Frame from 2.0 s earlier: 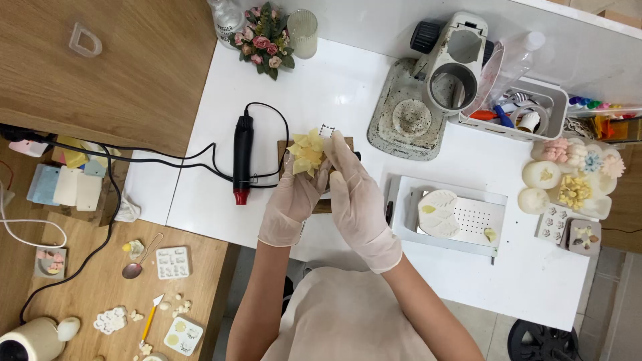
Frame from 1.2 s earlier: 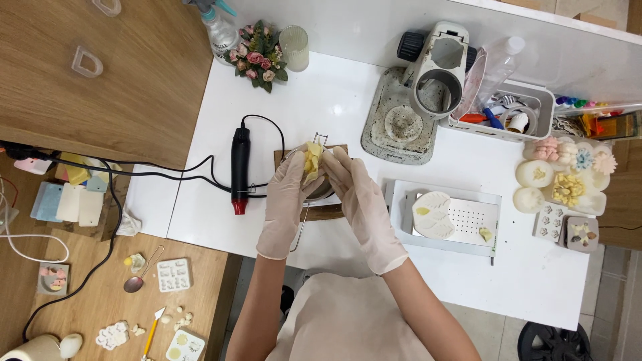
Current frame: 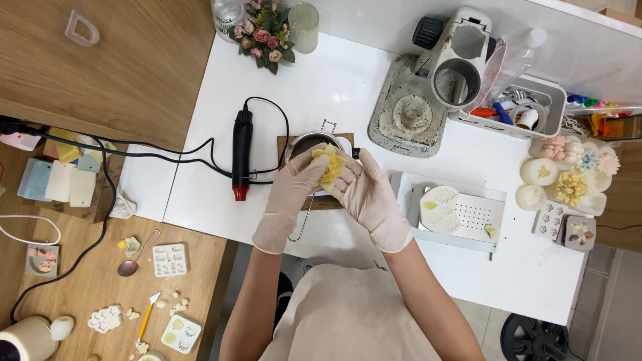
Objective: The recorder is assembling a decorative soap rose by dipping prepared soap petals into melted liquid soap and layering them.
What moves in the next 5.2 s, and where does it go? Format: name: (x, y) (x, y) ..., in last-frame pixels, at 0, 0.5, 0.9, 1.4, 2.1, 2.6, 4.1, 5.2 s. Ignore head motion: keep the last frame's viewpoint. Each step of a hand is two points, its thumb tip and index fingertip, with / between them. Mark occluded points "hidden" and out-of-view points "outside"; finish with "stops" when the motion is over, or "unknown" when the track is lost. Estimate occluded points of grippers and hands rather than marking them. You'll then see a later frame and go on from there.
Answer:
yellow soap rose: (329, 166) (332, 166) (330, 167) (342, 166) (429, 213) (541, 282) (485, 240) (492, 240)
small pale yellow soap petal: (491, 231) (491, 231) (491, 231) (491, 231) (491, 231) (491, 231) (438, 298) (388, 254)
left hand: (321, 162)/(326, 148) (324, 160)/(329, 146) (313, 154)/(323, 147) (299, 167)/(323, 164) (345, 199)/(357, 196) (454, 287)/(447, 271) (430, 301)/(431, 288) (377, 253)/(379, 247)
right hand: (366, 152)/(336, 152) (368, 154)/(340, 155) (361, 156)/(337, 156) (374, 154)/(348, 154) (460, 214)/(438, 202) (565, 292)/(545, 275) (502, 236)/(488, 225) (535, 249)/(510, 241)

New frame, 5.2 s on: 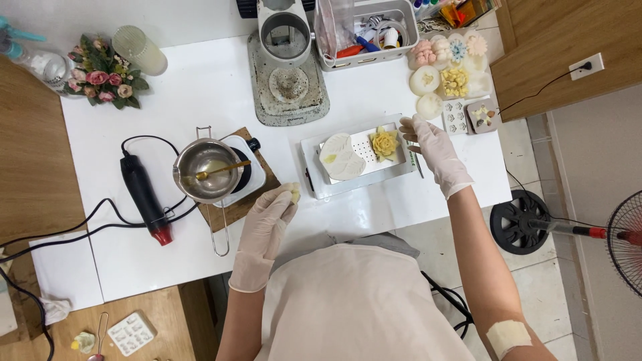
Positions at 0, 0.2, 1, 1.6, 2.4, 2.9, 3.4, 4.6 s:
small pale yellow soap petal: (292, 192) (291, 194) (248, 193) (218, 185) (209, 209) (196, 205) (210, 204) (221, 212)
long gold spoon: (221, 169) (221, 169) (221, 169) (221, 169) (221, 169) (216, 157) (214, 158) (200, 147)
left hand: (283, 197)/(284, 190) (281, 196)/(285, 187) (232, 186)/(242, 173) (222, 185)/(226, 184) (198, 209)/(206, 197) (184, 207)/(195, 192) (197, 205)/(201, 191) (212, 213)/(226, 220)
right hand: (417, 118)/(402, 124) (426, 122)/(420, 121) (249, 183)/(246, 171) (221, 173)/(223, 160) (250, 149)/(257, 130) (246, 153)/(253, 144) (248, 147)/(257, 136) (237, 137)/(234, 134)

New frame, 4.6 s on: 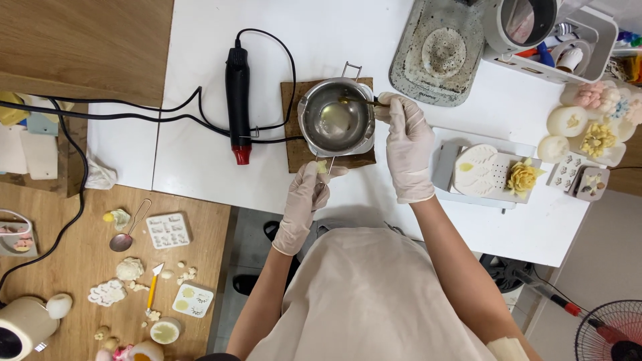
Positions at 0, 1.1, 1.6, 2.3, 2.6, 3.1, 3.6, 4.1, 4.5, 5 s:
small pale yellow soap petal: (321, 167) (336, 167) (346, 173) (350, 174) (353, 171) (359, 171) (347, 175) (335, 170) (323, 135) (334, 120)
long gold spoon: (363, 101) (366, 120) (371, 125) (380, 122) (386, 119) (380, 134) (383, 129) (387, 126) (396, 117) (394, 104)
steel melting pot with wire handle: (336, 117) (348, 114) (353, 120) (356, 121) (358, 119) (361, 120) (352, 117) (341, 109) stops
left hand: (311, 164)/(322, 179) (328, 165)/(336, 178) (341, 173)/(348, 181) (347, 177)/(353, 181) (350, 177)/(358, 171) (358, 174)/(363, 162) (342, 175)/(352, 182) (327, 170)/(330, 158) (321, 140)/(323, 137) (329, 118)/(339, 129)
right hand: (393, 106)/(387, 99) (400, 120)/(393, 117) (415, 125)/(409, 121) (425, 122)/(414, 120) (428, 125)/(419, 119) (420, 134)/(408, 134) (425, 126)/(411, 127) (428, 119)/(412, 120) (439, 106)/(423, 107) (440, 88)/(422, 91)

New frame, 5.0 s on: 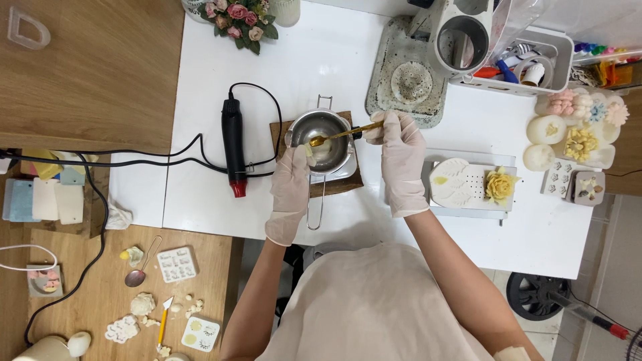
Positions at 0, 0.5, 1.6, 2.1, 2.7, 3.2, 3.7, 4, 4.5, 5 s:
small pale yellow soap petal: (307, 151) (309, 149) (312, 145) (313, 145) (310, 153) (312, 152) (320, 147) (330, 143) (325, 153) (316, 161)
long gold spoon: (347, 132) (346, 131) (349, 130) (350, 131) (363, 136) (363, 143) (361, 138) (365, 143) (353, 149) (341, 157)
left hand: (302, 151)/(313, 159) (306, 148)/(315, 161) (308, 145)/(316, 158) (312, 145)/(315, 154) (306, 149)/(310, 151) (308, 150)/(312, 155) (319, 149)/(320, 154) (326, 147)/(331, 157) (323, 159)/(324, 163) (313, 167)/(310, 172)
right hand: (390, 114)/(377, 119) (387, 112)/(376, 115) (389, 114)/(378, 115) (385, 118)/(375, 119) (407, 125)/(394, 127) (403, 132)/(390, 135) (397, 137)/(384, 135) (399, 144)/(385, 141) (388, 150)/(372, 148) (377, 157)/(361, 155)

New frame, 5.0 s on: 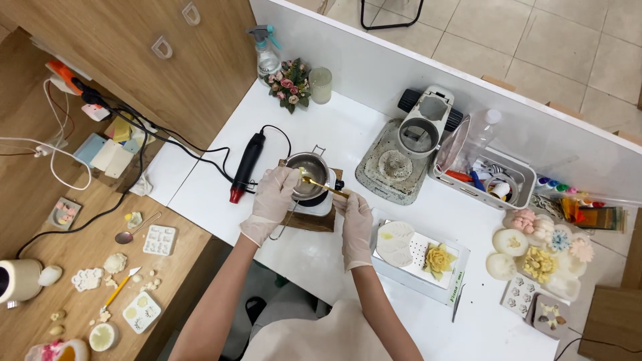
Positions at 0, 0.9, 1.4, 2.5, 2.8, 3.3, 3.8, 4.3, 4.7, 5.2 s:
small pale yellow soap petal: (302, 172) (295, 192) (310, 205) (323, 215) (324, 217) (322, 216) (325, 215) (318, 215) (313, 211) (299, 178)
long gold spoon: (326, 187) (340, 179) (341, 175) (344, 176) (342, 188) (349, 174) (341, 189) (341, 189) (342, 182) (340, 170)
steel melting pot with wire handle: (306, 176) (306, 176) (306, 176) (326, 182) (328, 184) (327, 184) (327, 183) stops
left hand: (298, 174)/(295, 181) (288, 190)/(295, 202) (303, 198)/(316, 200) (320, 220)/(321, 222) (321, 222)/(321, 225) (319, 223)/(317, 224) (322, 222)/(320, 221) (314, 215)/(319, 221) (308, 210)/(313, 214) (295, 178)/(298, 190)
right hand: (354, 195)/(342, 192) (370, 187)/(362, 185) (369, 181)/(362, 181) (369, 179)/(365, 179) (370, 188)/(364, 189) (377, 180)/(370, 180) (369, 194)/(362, 195) (373, 189)/(365, 191) (376, 182)/(367, 185) (377, 167)/(367, 171)

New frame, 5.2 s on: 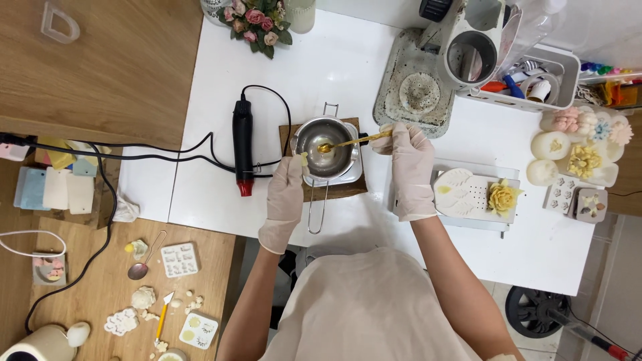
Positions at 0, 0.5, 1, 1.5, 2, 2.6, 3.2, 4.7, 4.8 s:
yellow soap rose: (503, 197) (503, 197) (503, 197) (503, 197) (503, 197) (502, 197) (514, 202) (361, 141) (361, 141)
small pale yellow soap petal: (303, 159) (312, 148) (315, 146) (319, 150) (317, 151) (323, 154) (320, 155) (335, 151) (335, 151)
long gold spoon: (354, 141) (352, 134) (350, 133) (354, 144) (319, 144) stops
left hand: (299, 162)/(305, 174) (307, 149)/(317, 147) (310, 148)/(320, 153) (312, 149)/(320, 155) (309, 149)/(316, 160) (316, 151)/(322, 164) (313, 154)/(319, 165) (330, 152)/(336, 157) (331, 151)/(335, 161)
right hand: (399, 124)/(385, 130) (395, 113)/(383, 118) (390, 115)/(380, 116) (397, 135)/(385, 139) (473, 198)/(487, 185) (513, 203)/(531, 182) (518, 207)/(533, 192) (367, 132)/(353, 129) (366, 133)/(355, 127)

